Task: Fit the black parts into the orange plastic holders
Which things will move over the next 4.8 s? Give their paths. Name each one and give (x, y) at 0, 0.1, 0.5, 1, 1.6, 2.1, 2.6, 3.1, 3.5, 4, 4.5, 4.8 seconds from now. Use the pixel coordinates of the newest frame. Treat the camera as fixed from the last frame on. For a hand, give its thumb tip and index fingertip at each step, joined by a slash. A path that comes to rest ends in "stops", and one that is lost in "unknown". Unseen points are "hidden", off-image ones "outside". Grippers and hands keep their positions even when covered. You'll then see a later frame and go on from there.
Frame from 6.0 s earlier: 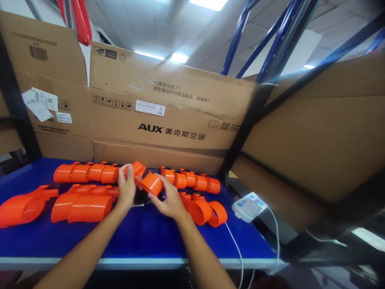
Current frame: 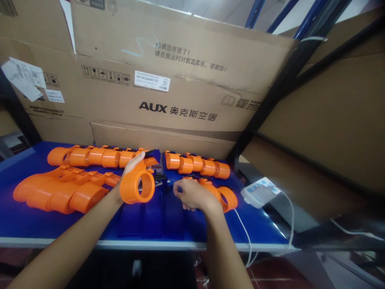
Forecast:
orange plastic holder: hidden hidden (150, 189) (150, 196) (151, 195) (150, 194) (149, 195) (151, 198) (150, 197) (141, 189) (144, 191) (144, 191)
black plastic part: hidden hidden (155, 154) (154, 161) (154, 161) (153, 163) (153, 162) (154, 162) (152, 160) (146, 156) (149, 157) (149, 158)
right hand: (180, 194)/(176, 197) (180, 193)/(176, 198) (160, 167)/(161, 158) (161, 169)/(160, 162) (162, 171)/(160, 159) (163, 174)/(159, 159) (163, 173)/(159, 160) (162, 171)/(160, 162) (162, 167)/(159, 163) (171, 168)/(168, 169) (170, 175)/(167, 176) (171, 174)/(167, 177)

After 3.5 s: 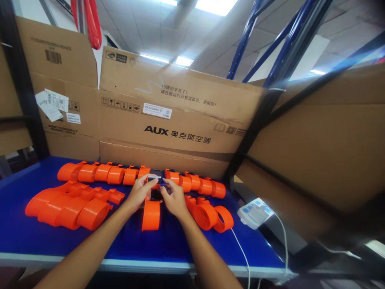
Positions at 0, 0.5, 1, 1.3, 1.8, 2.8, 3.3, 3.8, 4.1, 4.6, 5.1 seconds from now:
orange plastic holder: (151, 214) (144, 206) (145, 208) (145, 209) (145, 209) (130, 209) (129, 204) (140, 215) (145, 211) (146, 208) (137, 202)
black plastic part: (155, 178) (150, 174) (152, 175) (152, 176) (152, 176) (149, 179) (152, 178) (155, 187) (161, 181) (158, 181) (164, 189)
left hand: (157, 179)/(158, 177) (148, 171)/(148, 173) (151, 173)/(150, 175) (152, 174)/(151, 175) (152, 175)/(151, 175) (146, 175)/(152, 177) (145, 176)/(154, 178) (156, 183)/(155, 185) (160, 179)/(158, 182) (156, 176)/(154, 177) (143, 167)/(147, 172)
right hand: (163, 185)/(160, 181) (171, 187)/(168, 187) (169, 193)/(167, 194) (170, 192)/(167, 196) (172, 189)/(167, 192) (223, 216)/(213, 220) unknown

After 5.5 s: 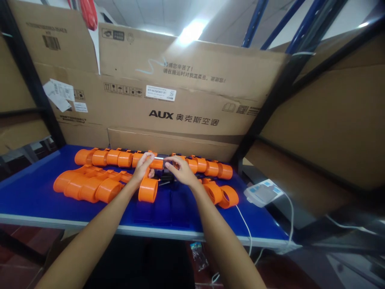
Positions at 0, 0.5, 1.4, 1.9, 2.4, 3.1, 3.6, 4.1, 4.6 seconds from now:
orange plastic holder: (148, 189) (141, 187) (135, 181) (123, 187) (118, 187) (123, 184) stops
orange plastic holder: (137, 160) (137, 160) (137, 160) (137, 160) (137, 160) (140, 153) (177, 177) (171, 182) (161, 187)
black plastic part: hidden hidden hidden hidden hidden hidden (179, 153) (172, 155) (166, 156)
left hand: (153, 157)/(153, 156) (145, 152)/(145, 153) (145, 152)/(148, 149) (107, 201)/(118, 181) (119, 171)/(125, 160) (139, 158)/(146, 142) (169, 188)/(184, 175) (170, 157)/(171, 153) (163, 159)/(163, 154)
right hand: (165, 165)/(163, 161) (181, 159)/(180, 160) (141, 202)/(138, 171) (129, 205)/(128, 182) (125, 201)/(126, 173) (180, 154)/(175, 155) (180, 155)/(178, 149) (175, 163)/(174, 151) (169, 168)/(171, 169)

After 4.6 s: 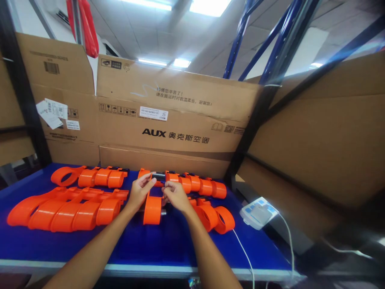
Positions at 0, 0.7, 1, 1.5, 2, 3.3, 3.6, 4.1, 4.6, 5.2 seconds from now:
orange plastic holder: (153, 210) (156, 210) (155, 208) (150, 207) (154, 207) (153, 215) (152, 216) (151, 213) (153, 214) (145, 215)
left hand: (155, 179)/(155, 172) (158, 180)/(157, 173) (155, 177)/(158, 173) (153, 175)/(155, 176) (156, 175)/(156, 172) (161, 182)/(158, 183) stops
right hand: (161, 188)/(163, 189) (165, 189)/(166, 192) (159, 190)/(159, 189) (174, 200)/(169, 201) (177, 213)/(172, 211) (163, 189)/(163, 182) (163, 189)/(161, 184) (162, 191)/(159, 178) (164, 190)/(161, 178) (172, 182)/(166, 183)

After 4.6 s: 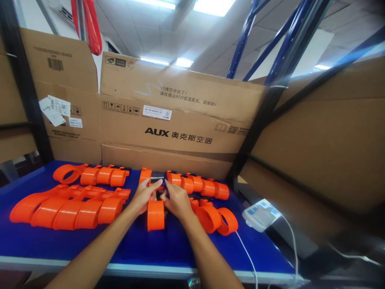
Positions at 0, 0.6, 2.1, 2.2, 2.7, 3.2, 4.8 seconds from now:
orange plastic holder: (156, 214) (148, 215) (140, 207) (140, 207) (140, 206) (146, 214) hidden
black plastic part: (157, 180) (158, 180) (169, 180) (168, 181) (163, 200) hidden hidden
right hand: (166, 191)/(163, 178) (174, 182)/(169, 183) (171, 185)/(169, 179) (171, 186)/(169, 180) (163, 204)/(160, 199) (166, 186)/(164, 185) (153, 201)/(149, 200)

